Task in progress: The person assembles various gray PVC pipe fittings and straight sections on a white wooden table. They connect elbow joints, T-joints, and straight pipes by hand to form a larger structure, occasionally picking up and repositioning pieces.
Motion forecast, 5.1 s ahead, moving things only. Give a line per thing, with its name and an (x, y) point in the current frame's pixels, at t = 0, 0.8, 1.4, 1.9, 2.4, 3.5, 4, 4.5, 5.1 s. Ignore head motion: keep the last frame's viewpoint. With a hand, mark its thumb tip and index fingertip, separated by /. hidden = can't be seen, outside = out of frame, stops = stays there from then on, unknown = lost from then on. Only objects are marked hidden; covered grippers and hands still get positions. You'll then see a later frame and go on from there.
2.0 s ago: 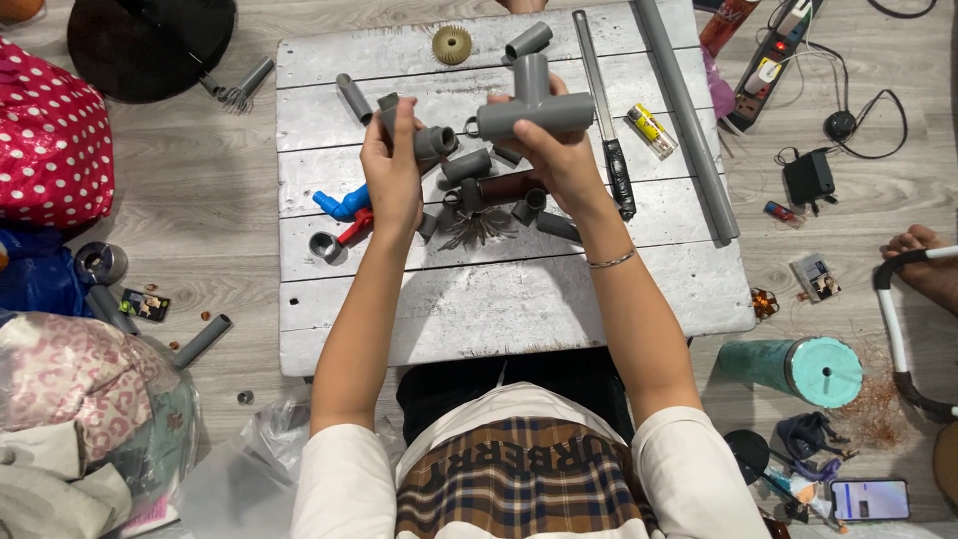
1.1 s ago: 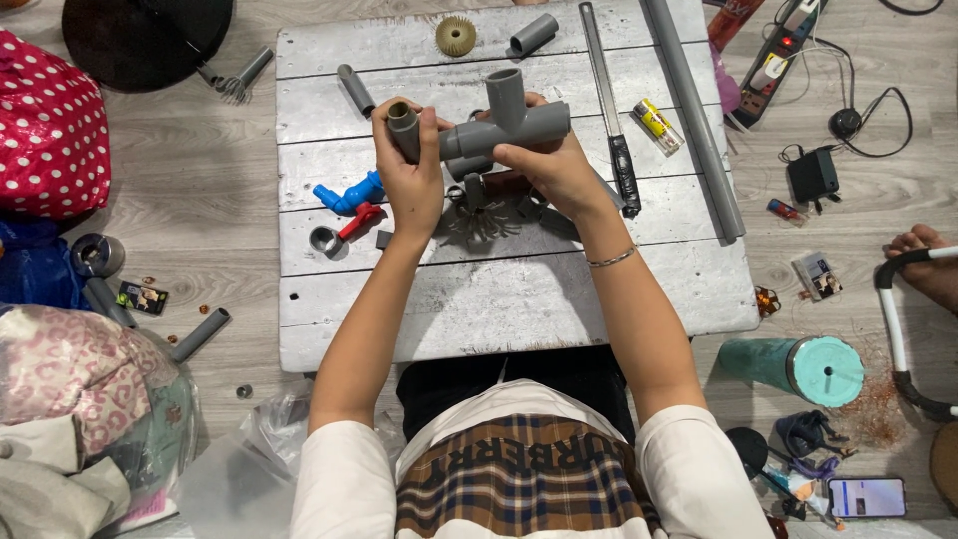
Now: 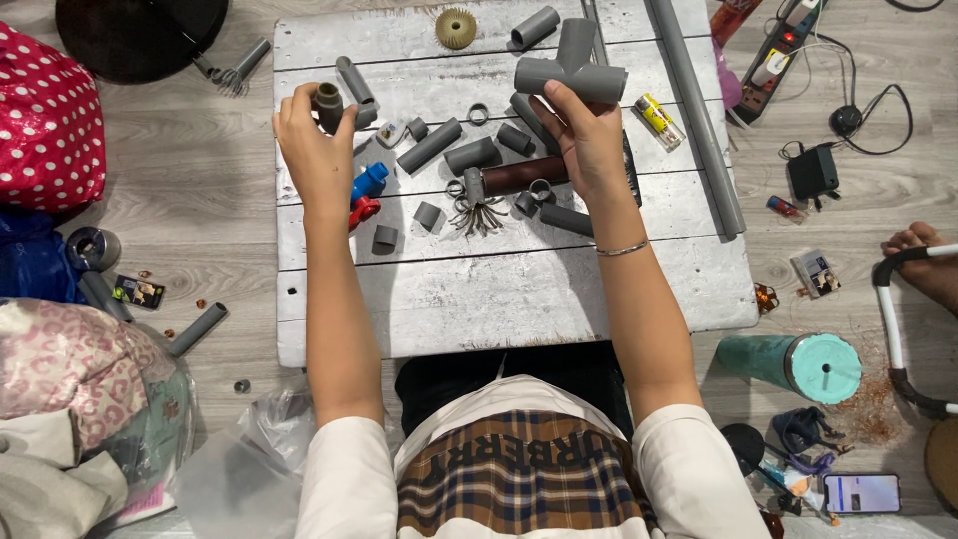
gray PVC T-joint: (570, 73) (572, 73) (574, 74) (578, 72) (579, 73) (577, 75) (604, 66) (594, 70) (590, 72)
gray PVC elbow joint: (328, 111) (365, 134) (361, 137) stops
blue elbow fitting: (370, 180) (380, 186) (344, 179) stops
short narrow gray PVC pipe: (430, 145) (430, 145) (430, 145) (439, 148) (437, 149) (433, 148) (435, 149) (440, 150) (453, 144)
left hand: (353, 106)/(328, 92) (373, 124)/(350, 104) (421, 131)/(421, 116) (427, 133)/(418, 120) (420, 128)/(419, 113) (413, 135)/(424, 111) (414, 138)/(415, 121) (426, 141)/(422, 113) (455, 162)/(443, 143)
right hand: (550, 85)/(563, 68) (551, 85)/(565, 66) (552, 86)/(568, 65) (557, 84)/(571, 68) (559, 85)/(572, 63) (556, 86)/(568, 64) (583, 75)/(600, 61) (573, 79)/(585, 68) (575, 78)/(580, 69)

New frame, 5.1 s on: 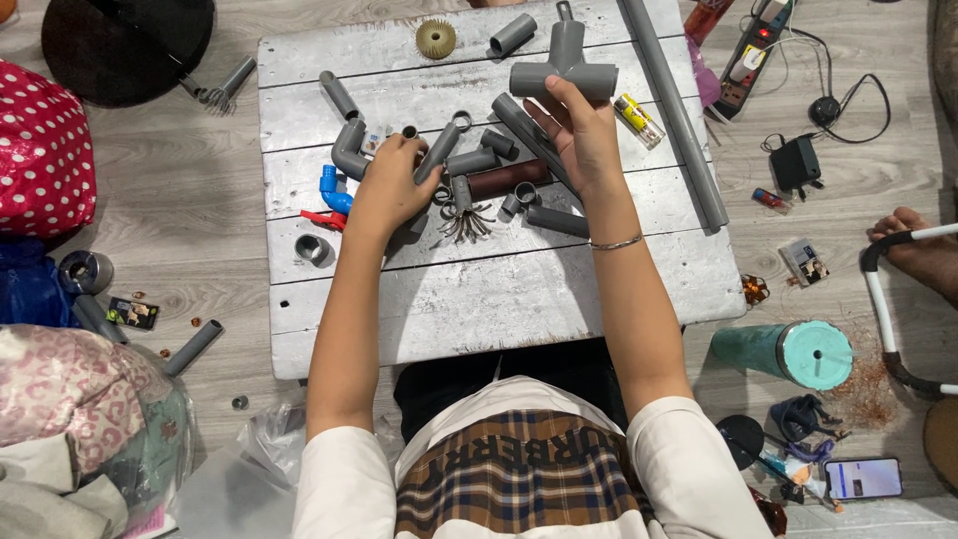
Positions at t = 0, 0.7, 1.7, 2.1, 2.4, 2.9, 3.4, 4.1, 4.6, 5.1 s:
gray PVC T-joint: (564, 75) (562, 77) (542, 78) (554, 85) (510, 101) (499, 121) (500, 123) (495, 130) (512, 120) (587, 91)
short wide gray PVC pipe: (472, 162) (471, 159) (465, 114) (486, 118) hidden hidden hidden hidden (444, 135) (457, 154)
left hand: (439, 169)/(427, 151) (464, 172)/(456, 148) (462, 138)/(448, 110) (462, 140)/(460, 115) (463, 141)/(472, 102) (456, 146)/(459, 114) (457, 141)/(456, 118) (456, 149)/(453, 123) (437, 159)/(456, 105) (468, 171)/(465, 141)
right hand: (550, 81)/(555, 73) (550, 78)/(553, 73) (534, 86)/(549, 53) (535, 93)/(560, 63) (483, 127)/(529, 73) (474, 151)/(512, 104) (478, 145)/(521, 100) (473, 154)/(515, 106) (496, 132)/(534, 92) (573, 94)/(614, 71)

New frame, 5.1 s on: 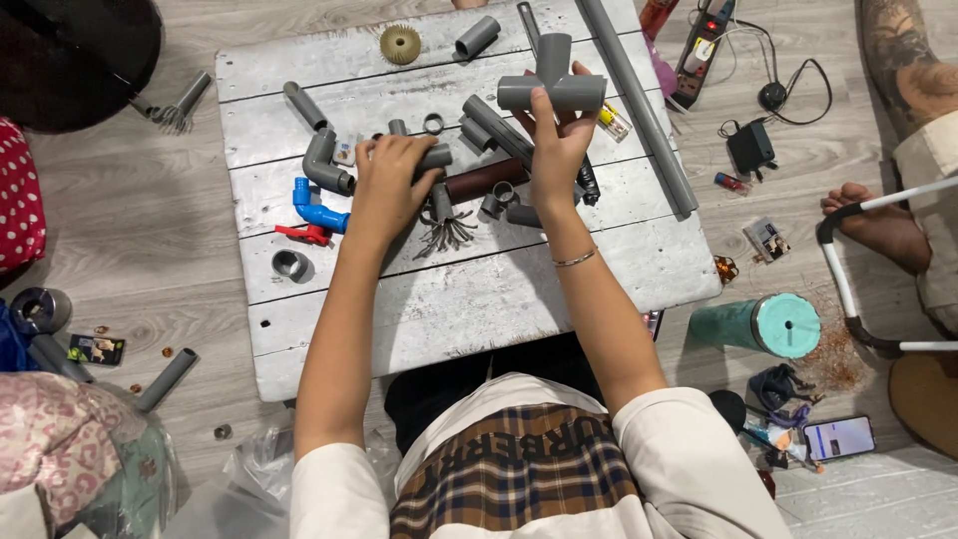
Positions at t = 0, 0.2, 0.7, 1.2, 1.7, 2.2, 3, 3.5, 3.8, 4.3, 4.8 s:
gray PVC T-joint: (552, 87) (560, 82) (560, 84) (498, 105) (489, 110) (488, 108) (530, 90) (495, 107) (479, 116) (482, 115) (531, 92)
short wide gray PVC pipe: (428, 157) (441, 161) (443, 163) stops
small dark gray pipe stub: (476, 133) (476, 133) (468, 129) (437, 140) (429, 142) (435, 139) (390, 155) hidden hidden hidden hidden
small gray PVC sleeve: hidden hidden hidden hidden hidden hidden (394, 231) (408, 169) (423, 158) (422, 155) hidden
left hand: (440, 173)/(435, 143) (458, 171)/(450, 145) (484, 141)/(461, 112) (456, 157)/(437, 115) (441, 150)/(432, 123) (445, 149)/(430, 129) (400, 179)/(381, 177) (421, 184)/(414, 146) (439, 171)/(424, 136) (440, 167)/(430, 139) (438, 180)/(418, 151)
right hand: (539, 91)/(577, 66) (548, 85)/(584, 62) (551, 88)/(581, 65) (496, 111)/(503, 92) (480, 119)/(494, 87) (482, 118)/(495, 88) (524, 93)/(543, 91) (495, 111)/(501, 95) (473, 125)/(489, 99) (475, 127)/(488, 94) (522, 96)/(538, 79)

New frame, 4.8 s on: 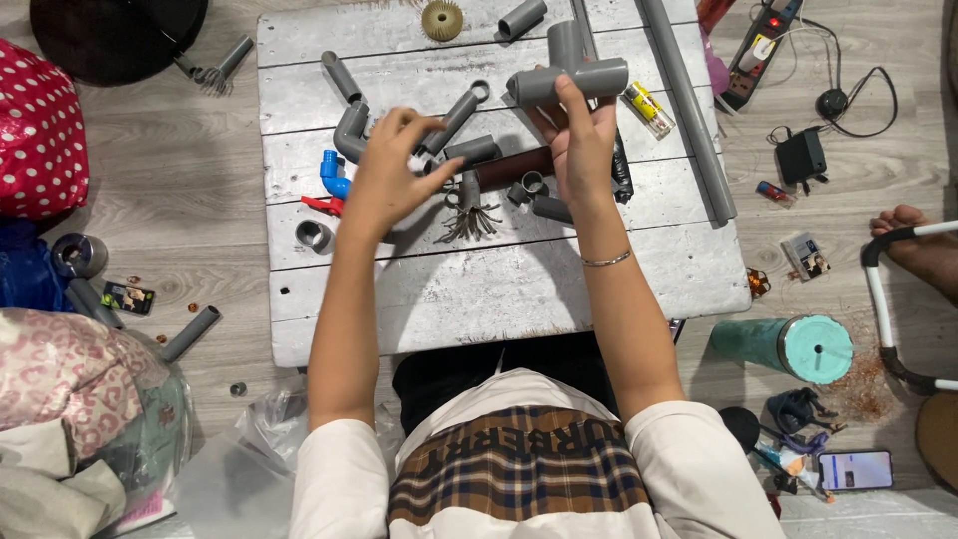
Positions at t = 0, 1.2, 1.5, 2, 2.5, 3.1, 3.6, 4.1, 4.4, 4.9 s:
gray PVC T-joint: (570, 78) (539, 86) (528, 90) (526, 93) (536, 87) (532, 91) (526, 94) stops
small gray PVC sleeve: (518, 193) (477, 116) (465, 116) (460, 114) (449, 109) (465, 110) (463, 115) stops
left hand: (464, 162)/(447, 130) (482, 136)/(438, 97) (478, 134)/(466, 102) (470, 122)/(462, 101) (443, 114)/(444, 90) (469, 127)/(463, 92) (473, 133)/(463, 100) stops
right hand: (560, 82)/(579, 65) (535, 97)/(548, 67) (521, 103)/(538, 65) (518, 106)/(538, 67) (529, 102)/(545, 66) (523, 105)/(540, 63) (517, 107)/(532, 64) (514, 109)/(531, 66) (515, 109)/(532, 66) (512, 106)/(526, 78)

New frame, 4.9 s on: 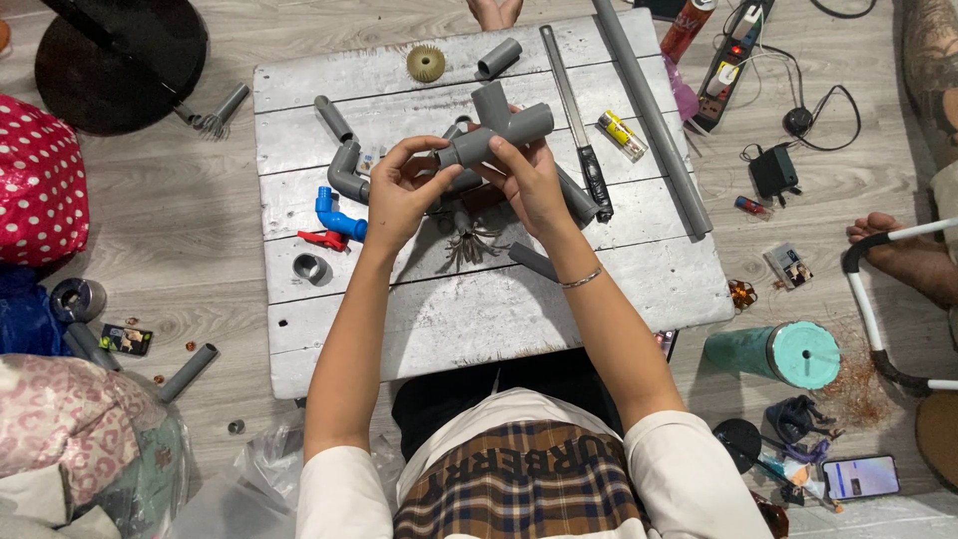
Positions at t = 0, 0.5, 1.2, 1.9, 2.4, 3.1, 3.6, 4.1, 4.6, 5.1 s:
gray PVC T-joint: (501, 130) (499, 130) (496, 135) (503, 130) (515, 120) (539, 111) (526, 115) (494, 132) (502, 131) (525, 115)
gray PVC elbow joint: (343, 175) (343, 175) (343, 175) (343, 175) (343, 175) (343, 175) (340, 165) (380, 137) (411, 143) (358, 135)
small gray PVC sleeve: (448, 156) (444, 154) (442, 155) (447, 148) (420, 138) (406, 202) stops
left hand: (458, 168)/(446, 140) (457, 166)/(446, 137) (453, 164)/(443, 140) (455, 161)/(443, 133) (437, 151)/(417, 123) (424, 217)/(409, 163) (345, 162)/(335, 175) (383, 138)/(369, 120) (420, 150)/(392, 123) (368, 136)/(342, 116)
right hand: (492, 139)/(503, 114) (488, 139)/(500, 118) (481, 141)/(487, 132) (490, 135)/(493, 127) (502, 125)/(511, 118) (529, 114)/(529, 104) (515, 121)/(513, 114) (484, 146)/(482, 133) (489, 142)/(486, 133) (513, 125)/(517, 109)

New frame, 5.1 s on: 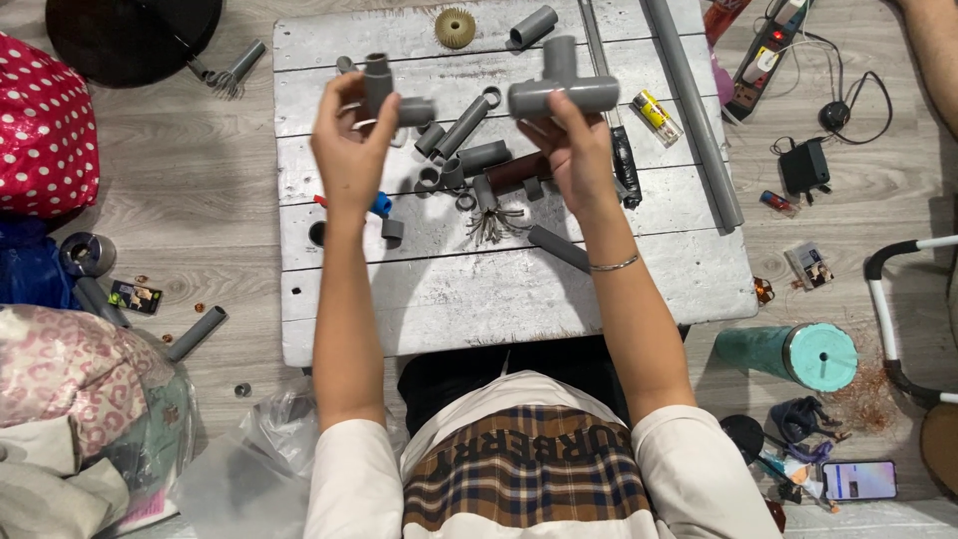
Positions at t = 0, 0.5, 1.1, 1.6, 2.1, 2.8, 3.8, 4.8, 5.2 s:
gray PVC T-joint: (563, 91) (623, 77) (640, 76) (589, 95) (625, 73) (486, 102) (508, 140) (518, 133) (517, 146)
gray PVC elbow joint: (388, 100) (392, 163) stops
long gray PVC pipe: (692, 97) (692, 97) (692, 97) (692, 97) (692, 97) (692, 100) (685, 67) (668, 40) (619, 28)
short dark gray PVC pipe: (560, 249) (560, 249) (601, 231) (514, 143) (464, 137) hidden hidden (429, 167) (429, 167)
left hand: (397, 103)/(371, 80) (396, 180)/(369, 184) (603, 239)/(585, 245) (519, 157)/(517, 123) (463, 151)/(466, 120) (469, 129)/(464, 103) (492, 161)/(489, 131) (508, 161)/(500, 122) (522, 183)/(511, 121)
right hand: (551, 101)/(552, 85) (622, 79)/(614, 74) (647, 78)/(622, 61) (586, 98)/(570, 93) (614, 76)/(607, 64) (676, 135)/(733, 85) (688, 76)/(693, 40) (588, 99)/(594, 65) (563, 106)/(562, 55)

